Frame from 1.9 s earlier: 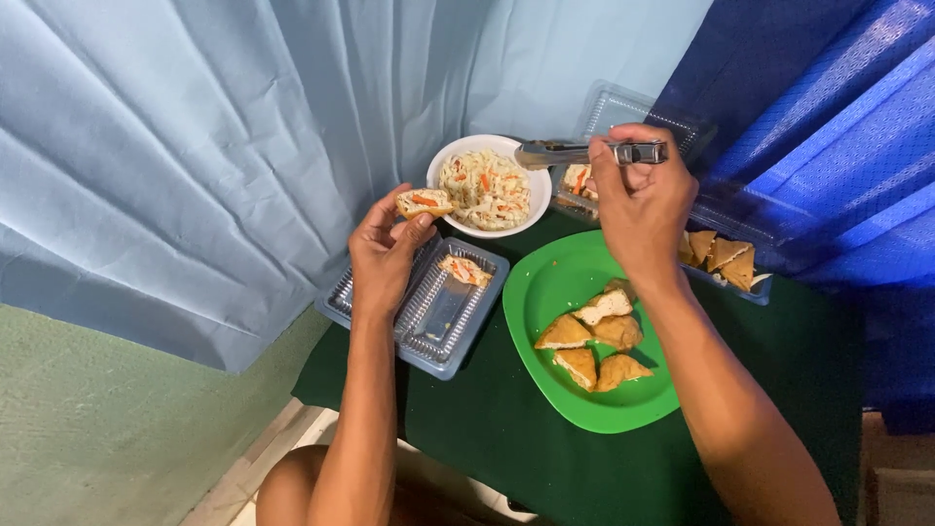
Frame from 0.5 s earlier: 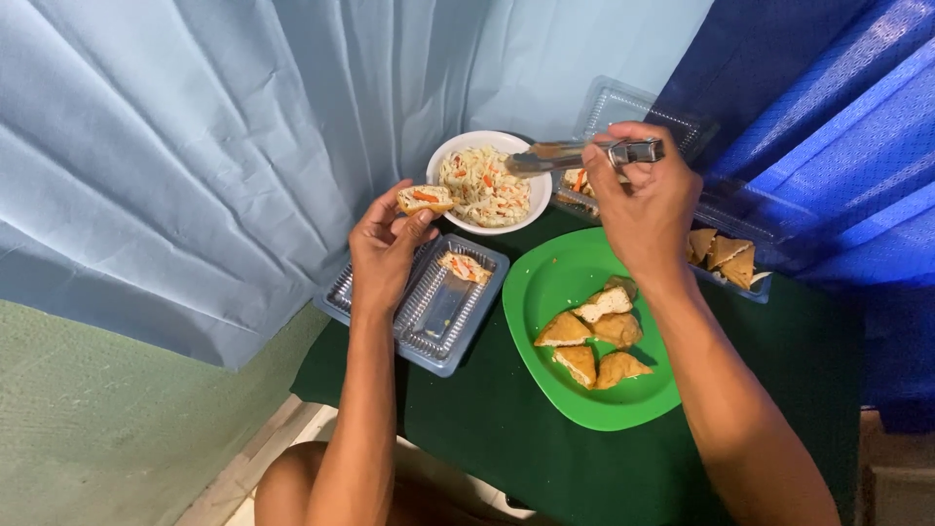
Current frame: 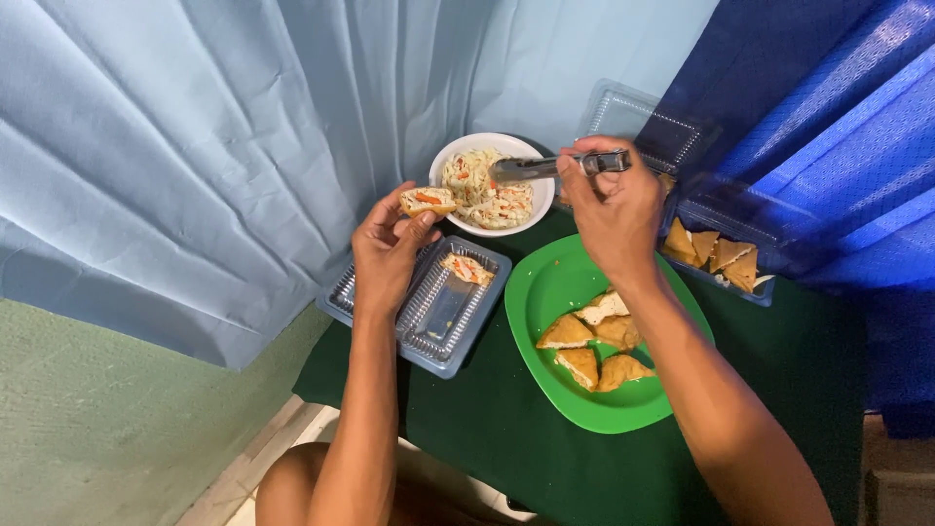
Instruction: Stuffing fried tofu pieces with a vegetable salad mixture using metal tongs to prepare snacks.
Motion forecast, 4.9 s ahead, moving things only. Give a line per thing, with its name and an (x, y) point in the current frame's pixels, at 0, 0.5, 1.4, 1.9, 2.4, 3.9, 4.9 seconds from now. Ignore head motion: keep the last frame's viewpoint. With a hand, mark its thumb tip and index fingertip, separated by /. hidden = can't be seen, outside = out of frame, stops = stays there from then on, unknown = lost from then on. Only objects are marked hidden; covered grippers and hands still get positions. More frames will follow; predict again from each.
metal tongs: (560, 165) (549, 172) (579, 168) (599, 150) (554, 170) (546, 171) (528, 186)
left hand: (430, 215)/(409, 185) (431, 215)/(409, 185) (432, 215)/(410, 184) (436, 217)/(414, 185) (439, 221)/(417, 185) (442, 224)/(419, 187) (441, 230)/(419, 194)
right hand: (564, 163)/(577, 147) (555, 167)/(566, 152) (590, 159)/(604, 147) (633, 131)/(640, 126) (599, 147)/(601, 146) (584, 150)/(593, 138) (568, 160)/(567, 175)

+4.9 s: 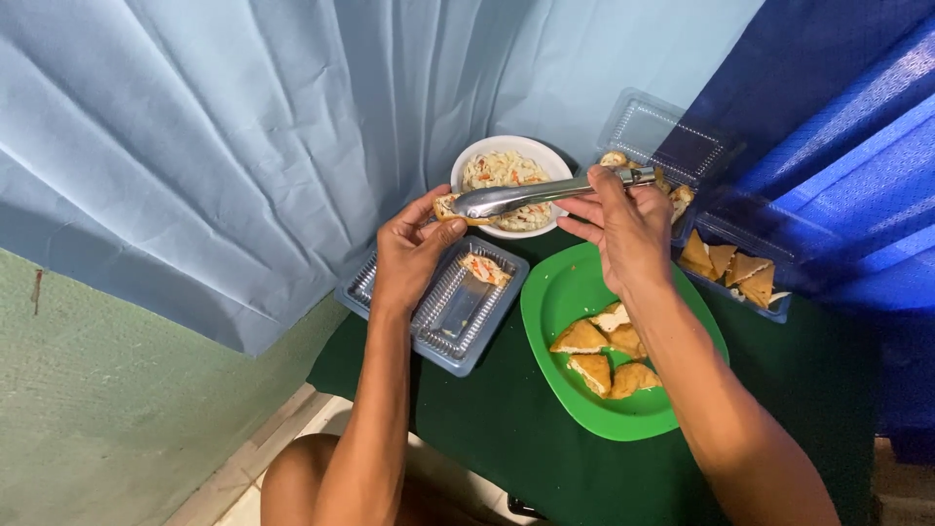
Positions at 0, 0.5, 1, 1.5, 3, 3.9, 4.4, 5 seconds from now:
metal tongs: (554, 190) (561, 177) (569, 179) (531, 197) (561, 178) (582, 165) (560, 179) (598, 165)
left hand: (464, 230)/(443, 192) (468, 229)/(443, 185) (467, 224)/(445, 187) (451, 210)/(424, 180) (454, 211)/(430, 183) stops
right hand: (596, 167)/(594, 181) (614, 155)/(608, 169) (619, 154)/(618, 158) (522, 200)/(542, 178) (585, 147)/(593, 159) (593, 161)/(600, 148) (571, 171)/(587, 156) (611, 163)/(622, 143)

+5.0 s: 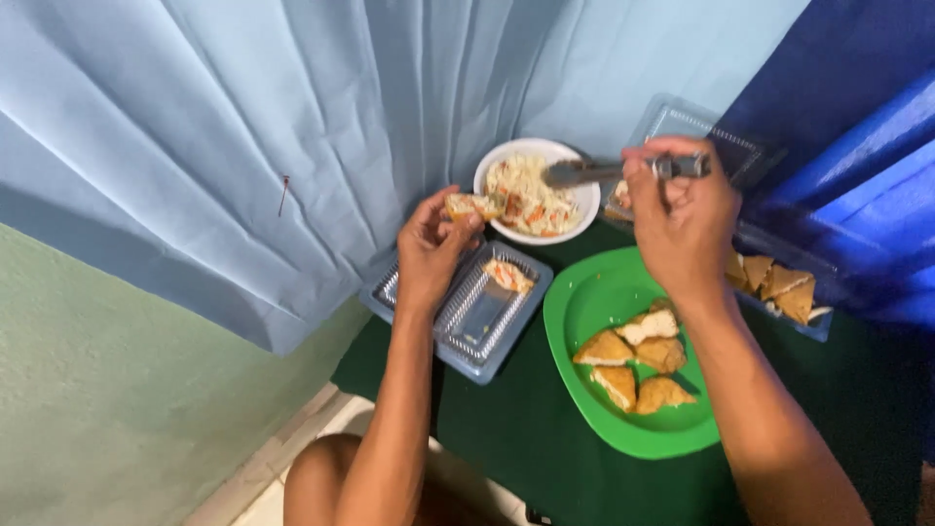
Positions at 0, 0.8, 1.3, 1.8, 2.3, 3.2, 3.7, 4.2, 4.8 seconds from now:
metal tongs: (624, 169) (644, 169) (632, 173) (588, 177) (618, 168) (630, 159) (617, 151) (577, 161) (575, 166)
right hand: (637, 167)/(649, 147) (673, 169)/(693, 152) (645, 167)/(661, 150) (592, 172)/(608, 158) (630, 164)/(646, 151) (637, 145)/(657, 130) (624, 149)/(643, 125) (601, 152)/(615, 142) (592, 155)/(607, 145)

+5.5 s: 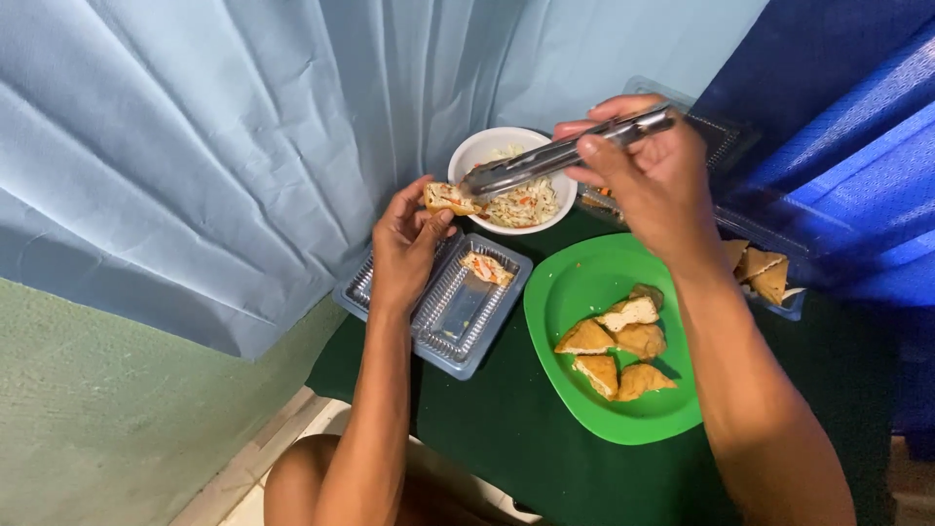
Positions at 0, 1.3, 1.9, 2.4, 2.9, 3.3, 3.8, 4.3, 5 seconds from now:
metal tongs: (567, 152) (544, 177) (548, 174) (551, 172) (566, 178) (571, 167) (560, 169) (569, 168) (572, 166)
right hand: (584, 149)/(594, 114) (592, 153)/(585, 166) (597, 153)/(594, 164) (599, 148)/(599, 149) (592, 168)/(610, 143) (602, 153)/(618, 131) (591, 155)/(609, 140) (612, 150)/(629, 136) (623, 143)/(634, 136)

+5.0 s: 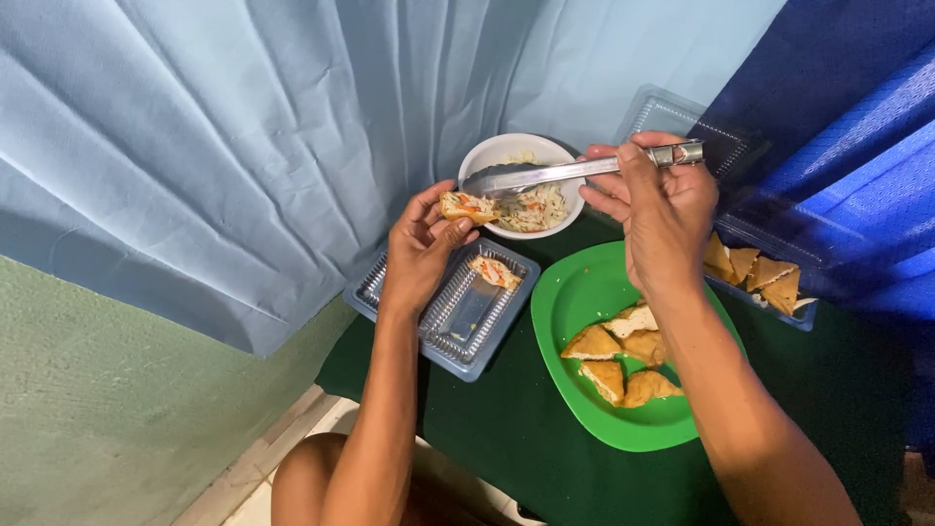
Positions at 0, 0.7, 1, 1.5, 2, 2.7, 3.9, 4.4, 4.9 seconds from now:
metal tongs: (580, 168) (553, 183) (548, 189) (562, 194) (563, 180) (573, 172) (570, 180) (579, 175) (571, 183)
right hand: (632, 144)/(644, 138) (606, 162)/(607, 164) (596, 171)/(594, 181) (611, 174)/(603, 188) (614, 158)/(615, 167) (624, 153)/(635, 141) (612, 161)/(626, 151) (634, 153)/(644, 144) (619, 161)/(633, 145)

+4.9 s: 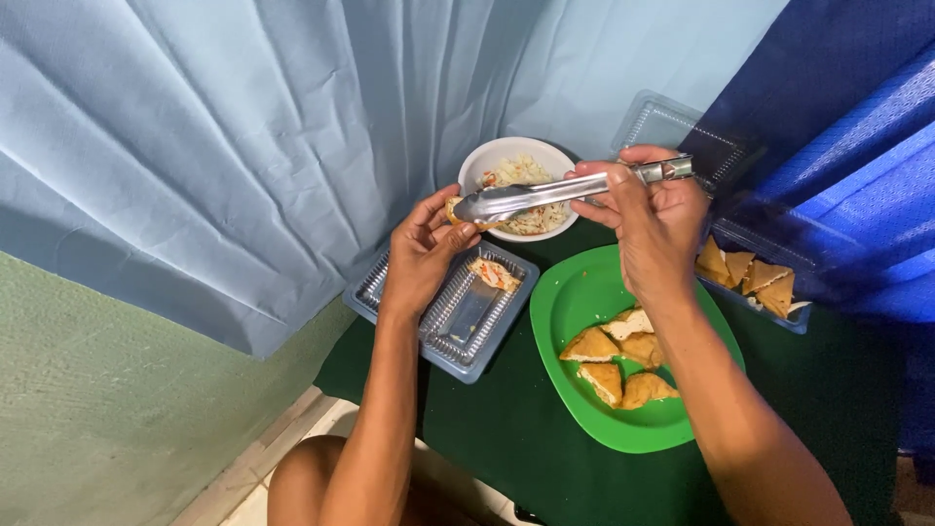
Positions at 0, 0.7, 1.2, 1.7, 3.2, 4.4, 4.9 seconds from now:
metal tongs: (571, 188) (574, 177) (607, 159) (557, 154) (614, 160) (605, 155) (557, 173)
left hand: (475, 228)/(455, 187) (473, 228)/(455, 189) (471, 222)/(450, 183) (461, 215)/(444, 179) stops
right hand: (619, 167)/(632, 152) (634, 158)/(636, 159) (665, 138)/(664, 142) (566, 140)/(582, 125) (630, 153)/(647, 132) (623, 146)/(640, 126) (574, 168)/(597, 137)

